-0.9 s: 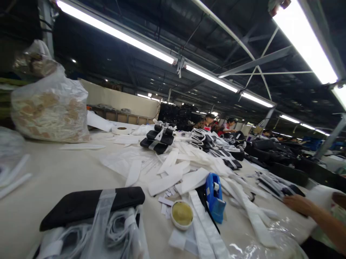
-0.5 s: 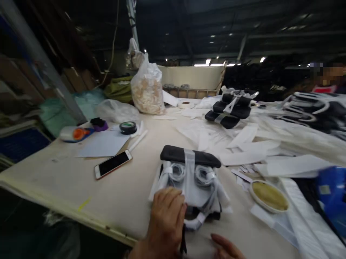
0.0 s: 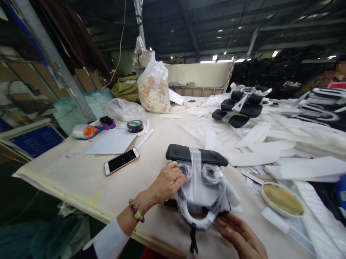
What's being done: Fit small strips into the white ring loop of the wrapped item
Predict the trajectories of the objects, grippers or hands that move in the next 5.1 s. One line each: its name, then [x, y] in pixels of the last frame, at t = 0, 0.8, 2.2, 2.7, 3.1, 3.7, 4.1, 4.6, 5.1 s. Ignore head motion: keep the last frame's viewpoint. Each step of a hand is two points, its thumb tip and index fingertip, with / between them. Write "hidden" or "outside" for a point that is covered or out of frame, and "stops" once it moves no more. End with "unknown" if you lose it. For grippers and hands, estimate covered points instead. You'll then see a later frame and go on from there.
black wrapped bag with white ring handles: [196, 181] [171, 178] [160, 180] [162, 181] [163, 180] stops
small brown and white cardboard strip: hidden hidden [254, 177] [254, 177] [254, 177] [254, 178] [262, 183] [261, 178] [261, 178]
left hand: [185, 178]/[186, 184] [208, 217]/[207, 216] [196, 213]/[199, 216] [195, 213]/[200, 215] [196, 215]/[201, 214] [199, 216]/[203, 215] [198, 214]/[203, 214] [197, 215]/[203, 215] [203, 206]/[198, 208]

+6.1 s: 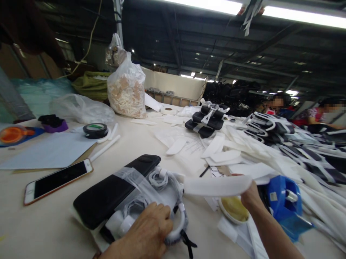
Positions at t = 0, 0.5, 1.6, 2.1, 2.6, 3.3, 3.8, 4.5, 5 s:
curved white foam strip: [217, 182] [224, 204] [194, 231] [203, 173] stops
small brown and white cardboard strip: [223, 180] [233, 182] [191, 198] [217, 215] outside outside [167, 243] [161, 253] [165, 243]
left hand: [158, 244]/[162, 241] [160, 244]/[162, 243] [164, 244]/[164, 244] [159, 236]/[163, 240] [160, 241]/[163, 238] [171, 220]/[172, 222] [166, 226]/[164, 234] [160, 249]/[152, 255] outside

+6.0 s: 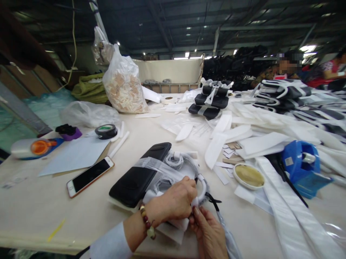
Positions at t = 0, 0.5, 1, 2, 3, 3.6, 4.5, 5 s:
left hand: [188, 206]/[188, 207] [189, 204]/[188, 204] [188, 204]/[189, 204] [203, 208]/[202, 198] [195, 206]/[191, 211] [193, 206]/[192, 211] [189, 208]/[192, 207] [190, 208]/[192, 206]
right hand: [194, 207]/[193, 208] [197, 207]/[194, 218] [196, 206]/[194, 222] [195, 204]/[200, 219] [197, 205]/[194, 218] [198, 207]/[193, 220] [323, 166]/[322, 170] [322, 187]/[324, 193]

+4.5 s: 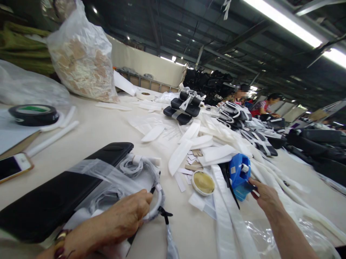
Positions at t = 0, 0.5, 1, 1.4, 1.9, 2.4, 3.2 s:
black wrapped bag with white ring handles: [89, 191] [89, 193] [104, 188] [103, 187] stops
small piece of clear tape: hidden [246, 195] [146, 227] [152, 220] hidden hidden hidden
left hand: [137, 223]/[141, 222] [139, 223]/[141, 221] [144, 221]/[143, 221] [145, 220]/[144, 222] [143, 224]/[144, 223] [143, 218]/[153, 216] [142, 218]/[148, 220]
right hand: [251, 174]/[250, 177] [248, 191]/[249, 197] [146, 230]/[145, 237] [148, 222]/[148, 232] [145, 217]/[142, 228] [148, 207]/[147, 221] [142, 225]/[145, 227]

